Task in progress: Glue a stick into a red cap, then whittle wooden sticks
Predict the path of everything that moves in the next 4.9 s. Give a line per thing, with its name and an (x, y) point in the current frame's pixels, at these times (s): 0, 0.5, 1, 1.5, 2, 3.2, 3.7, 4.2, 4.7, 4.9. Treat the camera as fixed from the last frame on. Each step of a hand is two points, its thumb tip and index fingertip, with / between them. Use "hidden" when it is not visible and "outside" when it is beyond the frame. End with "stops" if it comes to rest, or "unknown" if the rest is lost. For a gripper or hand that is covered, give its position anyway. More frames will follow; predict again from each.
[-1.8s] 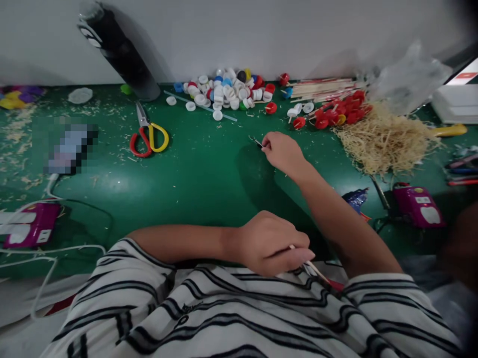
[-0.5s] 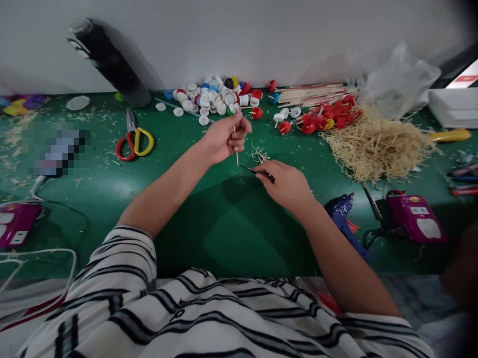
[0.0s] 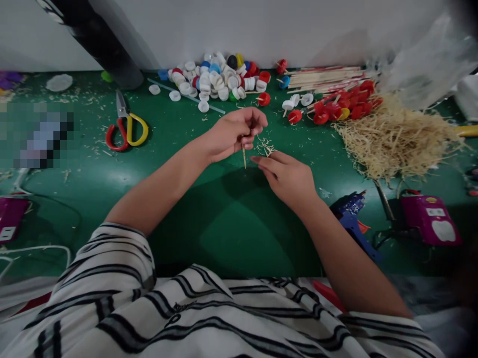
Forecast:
thin wooden stick: (243, 153) (242, 159) (233, 160) stops
small black craft knife: (259, 165) (256, 166) (256, 170) stops
left hand: (258, 126)/(263, 128) (258, 133)/(258, 138) (255, 129)/(254, 137) (256, 124)/(251, 131) stops
right hand: (263, 164)/(251, 161) (262, 168)/(248, 162) (262, 174)/(253, 170) (258, 173)/(247, 170) (259, 176)/(248, 172) (257, 173)/(247, 169) (257, 173)/(246, 169) (257, 172)/(248, 168) (258, 175)/(249, 171) (256, 174)/(250, 173)

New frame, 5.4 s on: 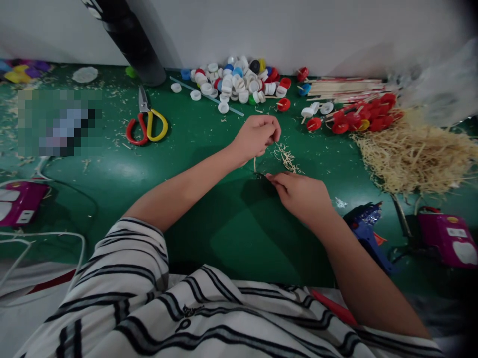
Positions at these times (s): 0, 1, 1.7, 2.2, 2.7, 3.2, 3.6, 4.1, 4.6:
thin wooden stick: (255, 162) (255, 162) (252, 157) (230, 119) (236, 131) (230, 128) (228, 128) (223, 123) (240, 136)
small black craft knife: (270, 178) (270, 177) (277, 178) (262, 168) (281, 164) (265, 129) (287, 157) (264, 132) (280, 182)
left hand: (275, 133)/(274, 133) (272, 132)/(275, 136) (271, 122)/(271, 126) (242, 66)/(235, 62) (253, 84)/(254, 84) (249, 79)/(248, 79) (249, 79)/(248, 78) (241, 74)/(238, 73) (258, 95)/(258, 99)
right hand: (276, 181)/(267, 179) (277, 182)/(267, 181) (278, 179)/(267, 172) (264, 173)/(256, 167) (280, 167)/(274, 156) (269, 135)/(263, 131) (287, 157)/(282, 151) (265, 120)/(261, 113) (281, 170)/(279, 161)

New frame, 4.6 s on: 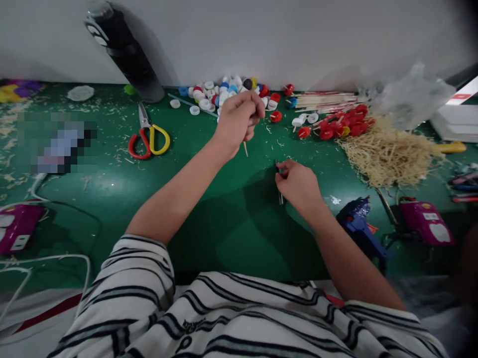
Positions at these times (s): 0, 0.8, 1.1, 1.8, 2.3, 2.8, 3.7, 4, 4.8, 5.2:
thin wooden stick: (245, 147) (244, 156) (244, 157) (251, 163) (256, 169) stops
small black craft knife: (280, 186) (262, 150) (279, 169) (279, 171) (271, 181) (268, 174) (266, 181) (264, 174) (266, 181) (265, 176)
left hand: (258, 111)/(260, 115) (255, 129)/(261, 132) (255, 130)/(261, 134) (263, 134)/(266, 138) (268, 145)/(273, 147) (270, 144)/(275, 149) (268, 143)/(272, 147) (270, 141)/(273, 148) (267, 145)/(274, 148) (269, 146)/(275, 150)
right hand: (280, 174)/(276, 166) (269, 136)/(268, 136) (285, 159)/(281, 161) (283, 181)/(280, 170) (278, 185)/(265, 176) (278, 181)/(262, 171) (277, 189)/(263, 183) (275, 181)/(260, 171) (277, 188)/(264, 178) (276, 185)/(260, 173)

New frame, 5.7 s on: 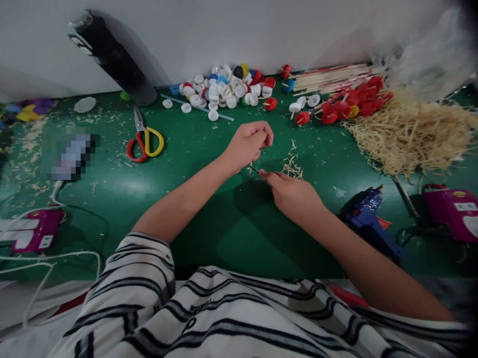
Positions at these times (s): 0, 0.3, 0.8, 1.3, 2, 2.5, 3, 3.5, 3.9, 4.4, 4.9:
left hand: (263, 139)/(268, 143) (259, 139)/(263, 144) (258, 141)/(261, 142) (256, 144)/(262, 150) (261, 146)/(260, 149) (261, 145)/(258, 150) (259, 145)/(257, 150) (257, 144)/(256, 149) (259, 145)/(256, 151) (259, 147)/(256, 151) (260, 150)/(265, 143)
right hand: (275, 184)/(260, 172) (277, 186)/(263, 177) (271, 181)/(261, 175) (265, 173)/(259, 170) (266, 174)/(259, 170) (266, 171)/(261, 168) (265, 179)/(256, 172) (273, 182)/(265, 177) (265, 177)/(258, 173) (272, 183)/(265, 178) (269, 172)/(260, 168)

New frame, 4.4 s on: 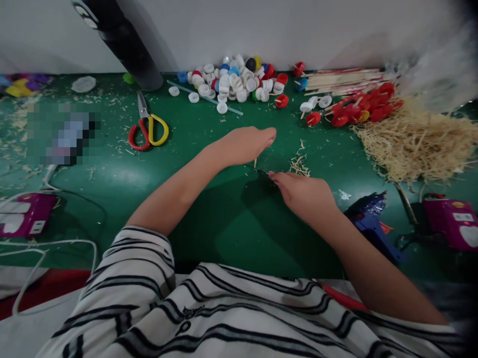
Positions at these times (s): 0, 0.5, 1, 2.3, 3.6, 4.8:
small black craft knife: (270, 175) (268, 167) (266, 167) (266, 166) (265, 170) (271, 172)
left hand: (268, 145)/(264, 149) (270, 148)/(274, 141) (267, 145)/(270, 145) (267, 148)/(271, 144) (265, 148)/(270, 143) (264, 145)/(267, 143)
right hand: (278, 182)/(270, 177) (275, 171)/(266, 166) (272, 172)/(266, 169) (273, 172)/(265, 168) (271, 175)/(263, 170) (279, 176)/(271, 174)

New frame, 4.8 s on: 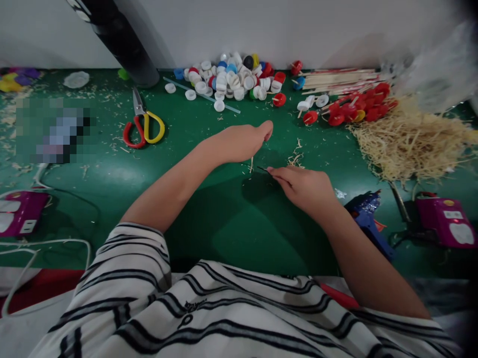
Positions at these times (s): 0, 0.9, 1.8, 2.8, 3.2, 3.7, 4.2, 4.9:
thin wooden stick: (252, 162) (251, 160) (263, 155) (266, 152) (268, 158) stops
small black craft knife: (269, 171) (266, 170) (278, 167) (279, 173) (279, 167) (278, 162) stops
left hand: (261, 143)/(265, 142) (259, 143)/(263, 140) (268, 140)/(272, 141) (268, 150)/(276, 147) (272, 146)/(280, 150) (273, 146)/(267, 148) stops
right hand: (276, 174)/(269, 173) (273, 175)/(265, 174) (283, 169)/(276, 169) (282, 173)/(272, 172) (283, 168)/(272, 166) (284, 164)/(275, 161) stops

